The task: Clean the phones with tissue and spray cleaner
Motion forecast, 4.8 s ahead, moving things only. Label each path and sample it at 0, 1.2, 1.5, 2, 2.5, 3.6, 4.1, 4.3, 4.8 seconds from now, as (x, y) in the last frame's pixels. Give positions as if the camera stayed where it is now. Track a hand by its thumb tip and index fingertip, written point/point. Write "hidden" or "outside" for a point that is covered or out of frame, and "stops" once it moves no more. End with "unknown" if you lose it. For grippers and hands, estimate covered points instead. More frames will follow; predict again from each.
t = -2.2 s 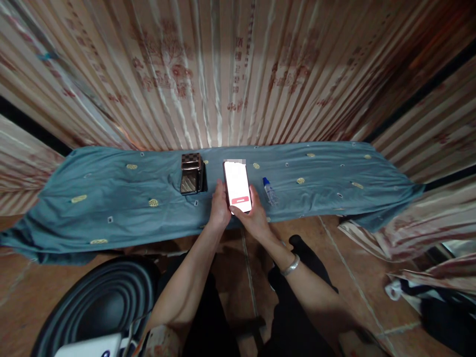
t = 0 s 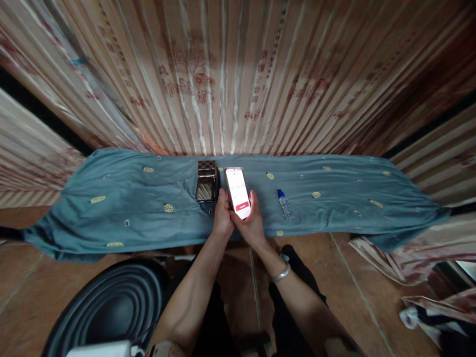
smartphone with white and red app screen: (238, 192) (313, 181) (344, 185) (355, 183) (359, 185) (363, 186) stops
left hand: (222, 187)/(238, 187) (238, 191)/(249, 191) (240, 191)/(248, 192) (240, 192)/(246, 193) (245, 194)/(249, 196) (228, 198)/(231, 200) (250, 205)/(246, 201) (255, 205)/(250, 201) (259, 209)/(251, 206)
right hand: (229, 212)/(252, 190) (306, 191)/(325, 182) (334, 194)/(359, 186) (346, 193)/(368, 188) (348, 192)/(372, 188) (233, 203)/(234, 205) (251, 195)/(249, 196) stops

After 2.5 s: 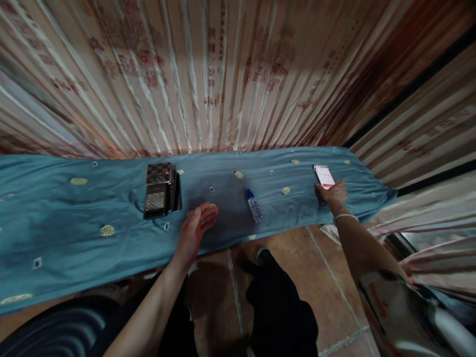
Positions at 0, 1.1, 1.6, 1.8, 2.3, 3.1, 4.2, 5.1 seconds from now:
white tissue: hidden hidden (211, 215) (210, 216) (213, 216) (210, 206) (212, 211) (204, 220)
left hand: (200, 206)/(211, 205) (176, 216)/(185, 215) (206, 220)/(206, 213) (213, 219)/(210, 213) (217, 224)/(211, 219) (200, 218)/(194, 208) (201, 216)/(205, 215) (201, 215)/(204, 214)
right hand: (316, 185)/(336, 179) (196, 214)/(197, 216) (210, 205)/(210, 206) (211, 208)/(211, 203) (215, 206)/(212, 202) (218, 204)/(215, 201) (213, 207)/(214, 205) (247, 200)/(250, 194)

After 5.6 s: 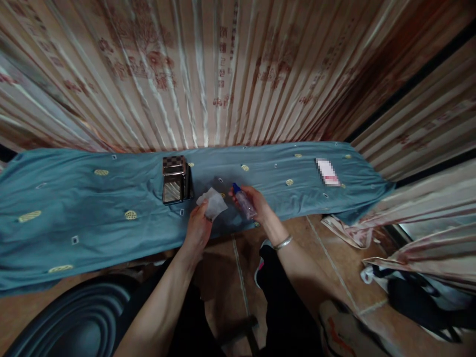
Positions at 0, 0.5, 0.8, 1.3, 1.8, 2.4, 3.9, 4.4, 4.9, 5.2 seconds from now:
white tissue: (213, 203) (215, 202) (216, 202) (213, 203) (215, 205) (217, 208) (221, 200) (225, 196) (230, 192) (227, 192)
clear spray bottle with blue cap: (244, 202) (242, 208) (237, 211) (231, 216) (246, 207) (262, 195) stops
small black phone: (173, 190) (173, 190) (173, 190) (173, 190) (173, 190) (173, 190) hidden (182, 200) (218, 208) (215, 210)
right hand: (239, 188)/(233, 190) (236, 197)/(226, 189) (228, 202)/(220, 188) (221, 210)/(217, 198) (238, 198)/(235, 184) (228, 195)/(223, 200) (227, 200)/(230, 199) (232, 193)/(233, 192) (232, 192)/(235, 193) (229, 193)/(230, 194)

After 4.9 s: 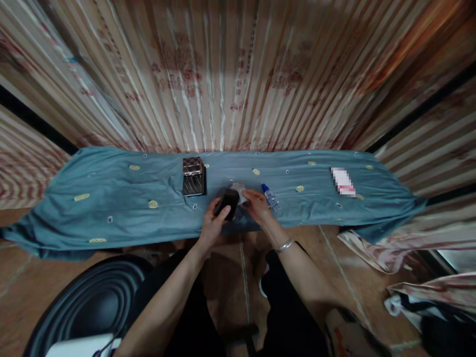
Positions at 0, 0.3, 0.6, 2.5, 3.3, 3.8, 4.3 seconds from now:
white tissue: (239, 191) (236, 191) (235, 193) (220, 190) (220, 191) (208, 203) (217, 192)
small black phone: (227, 204) (224, 206) (224, 207) (218, 211) (217, 209) (212, 200) (214, 207)
left hand: (227, 206)/(223, 199) (217, 203)/(220, 202) (218, 204)/(224, 199) (212, 202)/(221, 199) (209, 200)/(221, 198) (200, 194)/(209, 197) (203, 197)/(219, 194)
right hand: (241, 191)/(244, 193) (238, 191)/(239, 193) (236, 193)/(235, 194) (222, 199)/(219, 194) (227, 201)/(217, 194) (212, 220)/(204, 213) (222, 210)/(213, 196)

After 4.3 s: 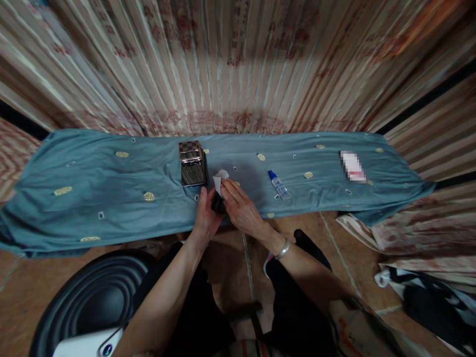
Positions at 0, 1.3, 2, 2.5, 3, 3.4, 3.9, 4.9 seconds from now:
white tissue: (221, 181) (221, 184) (220, 190) (213, 194) (227, 179) (231, 181) (237, 180) (220, 200)
small black phone: (219, 198) (216, 198) (216, 190) (217, 189) (223, 193) (228, 197) (227, 195) (212, 190)
right hand: (227, 202)/(217, 187) (220, 207)/(217, 189) (218, 215)/(217, 197) (214, 223)/(210, 204) (224, 202)/(223, 183) (235, 195)/(231, 176) (239, 189)/(235, 175) (224, 208)/(218, 196)

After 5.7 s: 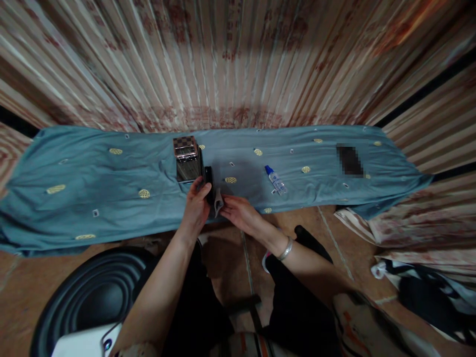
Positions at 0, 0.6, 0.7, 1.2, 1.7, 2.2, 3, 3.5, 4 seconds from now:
white tissue: (219, 202) (226, 197) (232, 188) (227, 196) (230, 195) (231, 186) (232, 180) (234, 183) (233, 178)
small black phone: (208, 185) (204, 183) (207, 182) (213, 185) (216, 184) (221, 185) (226, 189) (227, 191) (231, 191)
left hand: (210, 183)/(203, 178) (205, 182)/(199, 176) (203, 181)/(201, 176) (209, 181)/(211, 180) (207, 182)/(208, 180) (228, 194)/(222, 185) (235, 202)/(226, 183) (235, 202)/(227, 184) (235, 199)/(232, 185)
right hand: (222, 200)/(220, 198) (230, 194)/(228, 192) (235, 188)/(234, 186) (227, 196)/(225, 191) (229, 195)/(225, 191) (231, 190)/(225, 182) (237, 189)/(230, 174) (239, 188)/(229, 178) (236, 187)/(229, 174)

